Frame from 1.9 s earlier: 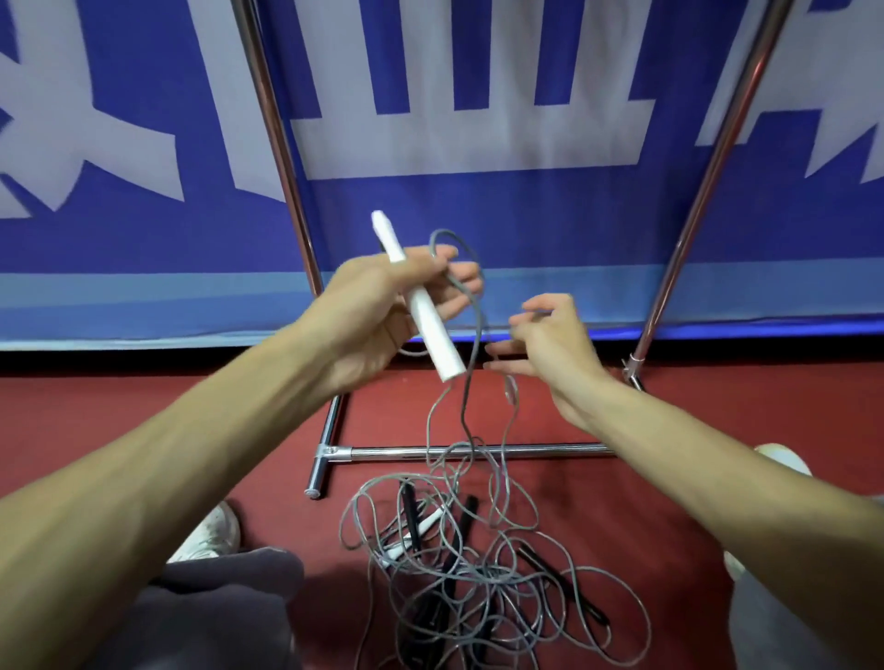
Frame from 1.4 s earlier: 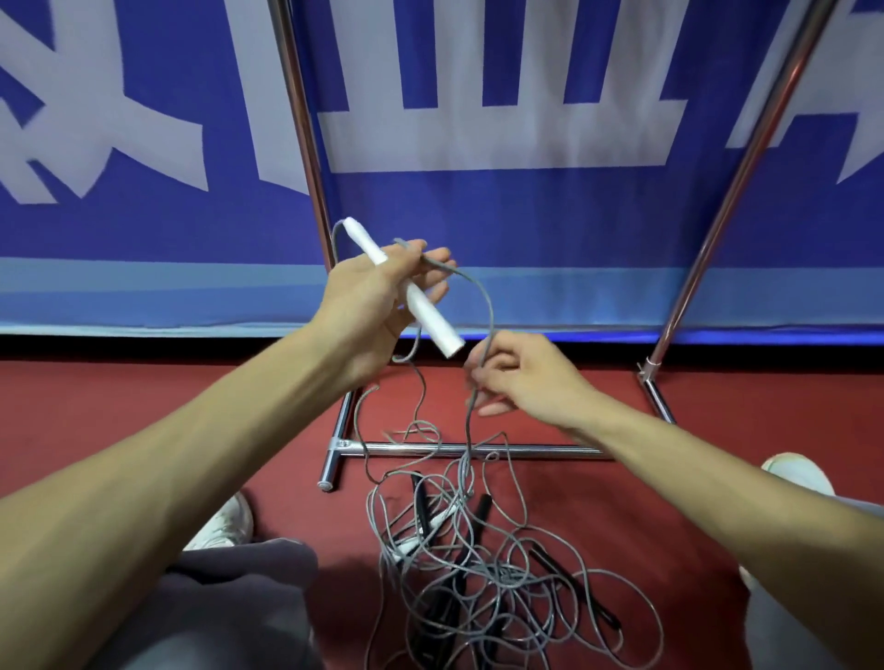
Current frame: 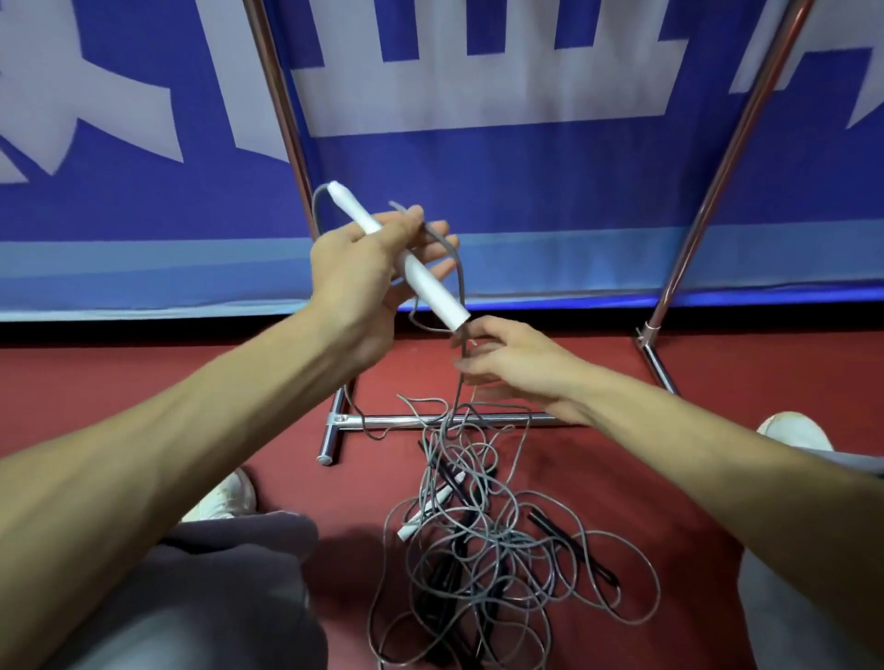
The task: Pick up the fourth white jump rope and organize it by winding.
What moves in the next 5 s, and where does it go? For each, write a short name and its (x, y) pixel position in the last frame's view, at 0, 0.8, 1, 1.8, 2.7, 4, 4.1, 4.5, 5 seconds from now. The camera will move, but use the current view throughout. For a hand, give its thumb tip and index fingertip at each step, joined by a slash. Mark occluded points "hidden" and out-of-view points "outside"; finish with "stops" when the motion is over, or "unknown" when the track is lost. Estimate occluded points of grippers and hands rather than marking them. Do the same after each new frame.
white-handled jump rope with gray cord: (409, 267) (460, 366) (467, 338) (419, 296) (479, 349) (467, 338) (480, 342) (499, 358) (463, 324)
left hand: (419, 217)/(422, 225) (487, 385)/(492, 383) (506, 347)/(504, 342) (453, 281)/(457, 279) (532, 361)/(528, 364) (503, 327)/(528, 312) (518, 328)/(544, 309) (528, 315)/(533, 335) (471, 330)/(444, 327)
right hand: (454, 368)/(448, 348) (558, 222)/(555, 219) (557, 229)/(556, 233) (503, 287)/(493, 279) (555, 249)/(547, 253) (562, 246)/(562, 229) (562, 248)/(558, 233) (556, 246)/(561, 238) (518, 266)/(511, 291)

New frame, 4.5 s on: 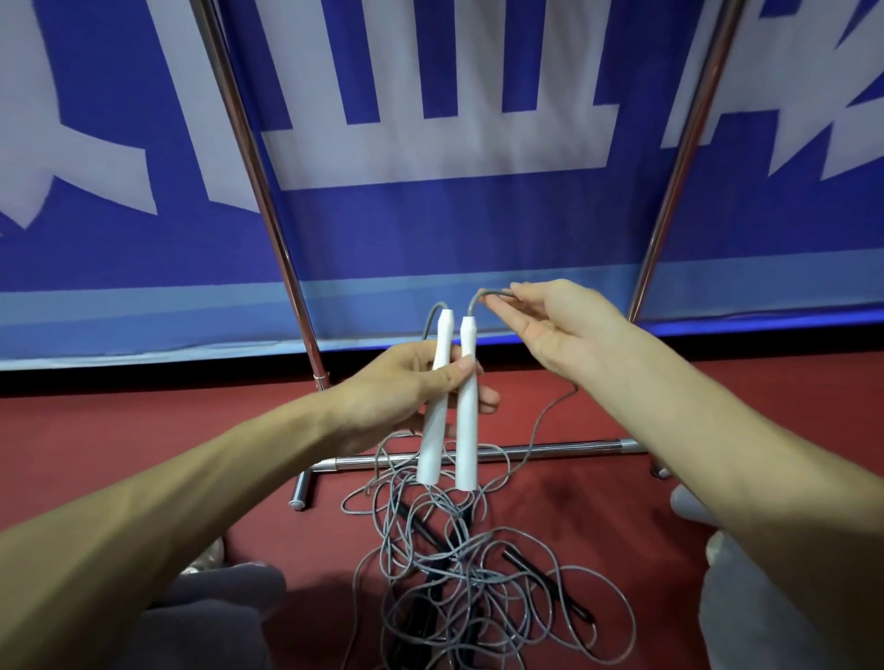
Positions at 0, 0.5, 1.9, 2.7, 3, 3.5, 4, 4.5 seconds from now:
white-handled jump rope with gray cord: (452, 399) (416, 368) (423, 334) (350, 275) (367, 321) (472, 403) (378, 310) (440, 394)
left hand: (475, 359)/(482, 377) (425, 374)/(399, 371) (436, 354)/(407, 370) (375, 272)/(371, 294) (388, 333)/(354, 342) (482, 408)/(456, 416) (345, 317)/(378, 306) (439, 355)/(408, 405)
right hand: (502, 292)/(504, 285) (466, 313)/(460, 335) (476, 303)/(472, 357) (432, 422)/(435, 419) (455, 397)/(466, 408) (490, 338)/(493, 342) (432, 396)/(438, 404) (461, 334)/(461, 349)

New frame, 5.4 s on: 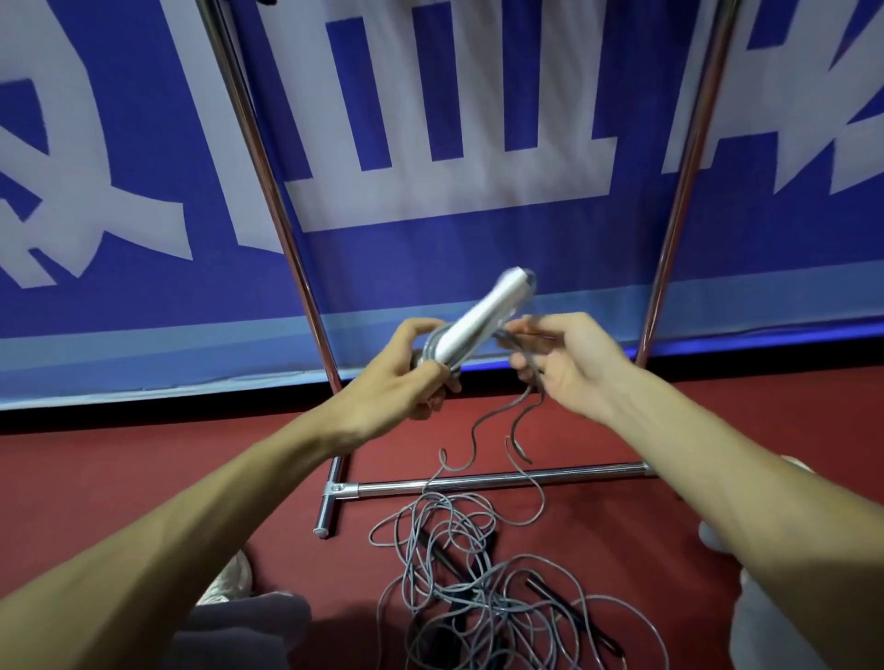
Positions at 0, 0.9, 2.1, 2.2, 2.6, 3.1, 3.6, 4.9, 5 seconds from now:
white-handled jump rope with gray cord: (464, 337) (441, 416) (450, 345) (439, 343) (445, 402) (482, 440) (457, 419) (461, 438) (470, 442)
left hand: (441, 367)/(454, 332) (442, 440)/(438, 426) (435, 360)/(455, 335) (428, 355)/(451, 339) (447, 421)/(446, 397) (471, 463)/(471, 444) (444, 436)/(447, 431) (442, 460)/(441, 451) (452, 468)/(459, 454)
right hand: (518, 328)/(505, 331) (495, 397)/(466, 411) (503, 443)/(494, 420) (510, 442)/(502, 424) (475, 428)/(502, 435) (468, 389)/(495, 382) (477, 388)/(490, 407) (476, 392)/(476, 392) (474, 386)/(496, 371)

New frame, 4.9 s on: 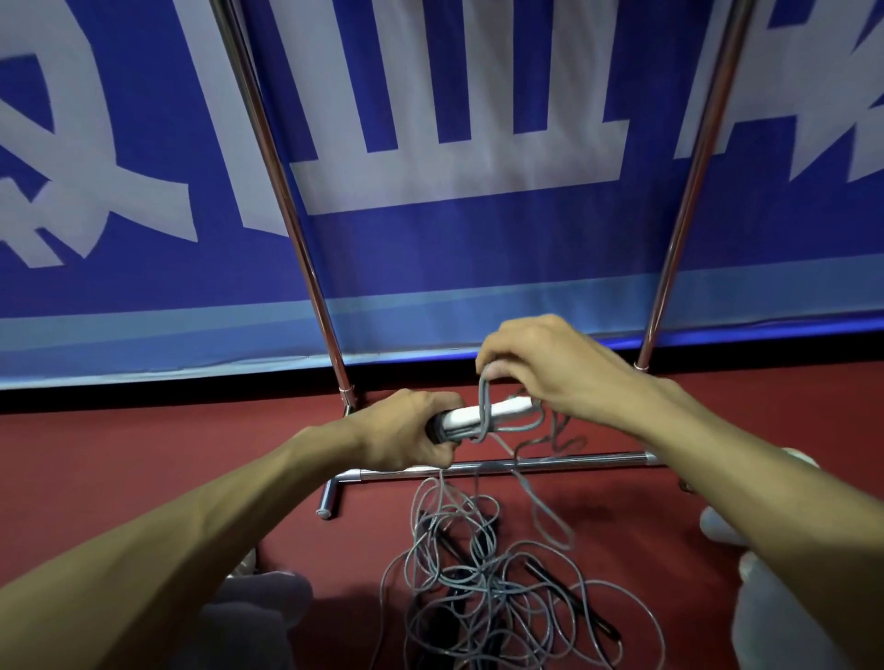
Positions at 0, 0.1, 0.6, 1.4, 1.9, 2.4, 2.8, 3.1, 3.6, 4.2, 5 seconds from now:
white-handled jump rope with gray cord: (463, 421) (472, 425) (454, 358) (435, 407) (477, 416) (435, 345) (414, 333) (430, 387) (483, 420) (427, 347) (471, 424)
left hand: (444, 443)/(443, 434) (454, 450)/(461, 437) (452, 362)/(463, 374) (427, 420)/(422, 405) (505, 438)/(496, 426) (442, 351)/(445, 348) (412, 328)/(419, 323) (431, 405)/(423, 380) (497, 456)/(492, 422) (430, 335)/(444, 334) (483, 444)/(491, 421)
right hand: (479, 375)/(479, 375) (477, 369)/(500, 354) (490, 333)/(492, 366) (453, 411)/(449, 412) (484, 358)/(479, 364) (487, 343)/(474, 363) (474, 402)/(451, 372) (469, 388)/(479, 404) (492, 350)/(512, 360) (480, 377)/(475, 366) (486, 363)/(485, 363)

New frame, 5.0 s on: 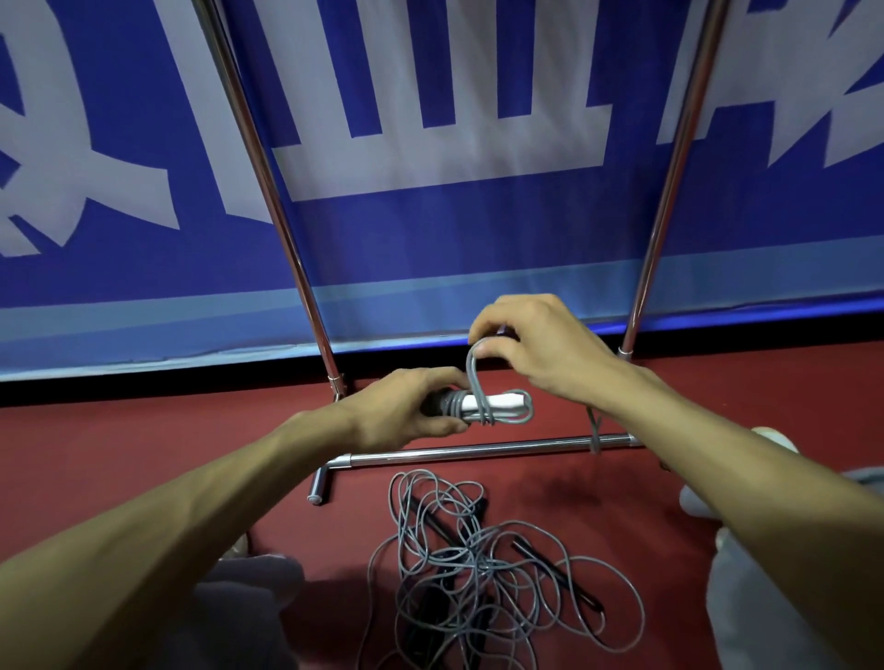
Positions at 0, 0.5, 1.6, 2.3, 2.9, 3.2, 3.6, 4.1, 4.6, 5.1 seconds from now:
white-handled jump rope with gray cord: (456, 406) (441, 360) (442, 423) (418, 355) (379, 334) (430, 402) (458, 401) (418, 352) (399, 334) (428, 388)
left hand: (468, 425)/(476, 403) (459, 337)/(465, 352) (460, 441)/(464, 424) (436, 334)/(446, 347) (398, 329)/(393, 329) (448, 425)/(449, 400) (510, 420)/(495, 422) (435, 317)/(453, 285) (429, 316)/(432, 316) (468, 370)/(459, 356)
right hand: (470, 346)/(470, 346) (484, 318)/(488, 338) (465, 358)/(452, 368) (476, 331)/(486, 358) (449, 394)/(459, 392) (444, 379)/(451, 390) (460, 337)/(467, 340) (480, 354)/(482, 361) (450, 356)/(460, 367) (489, 265)/(464, 289)

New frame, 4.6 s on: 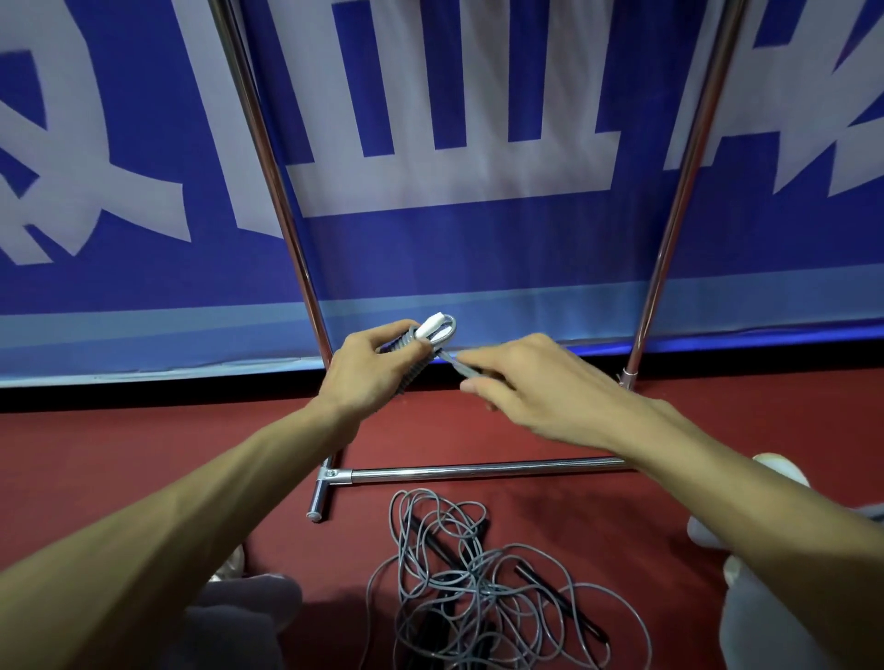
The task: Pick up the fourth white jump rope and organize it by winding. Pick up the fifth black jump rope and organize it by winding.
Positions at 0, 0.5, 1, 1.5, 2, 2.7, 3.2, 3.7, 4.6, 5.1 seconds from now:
white-handled jump rope with gray cord: (409, 354) (437, 409) (441, 409) (452, 396) (433, 414) (440, 427) (443, 163) outside outside outside
left hand: (439, 336)/(442, 335) (477, 391)/(468, 377) (471, 364)/(468, 362) (463, 349)/(471, 351) (479, 380)/(473, 359) (469, 408)/(476, 389) outside outside outside outside
right hand: (460, 377)/(470, 388) (501, 288)/(476, 311) (501, 288)/(474, 294) (507, 318)/(505, 298) (481, 353)/(488, 348) (465, 256)/(480, 275) outside outside outside outside

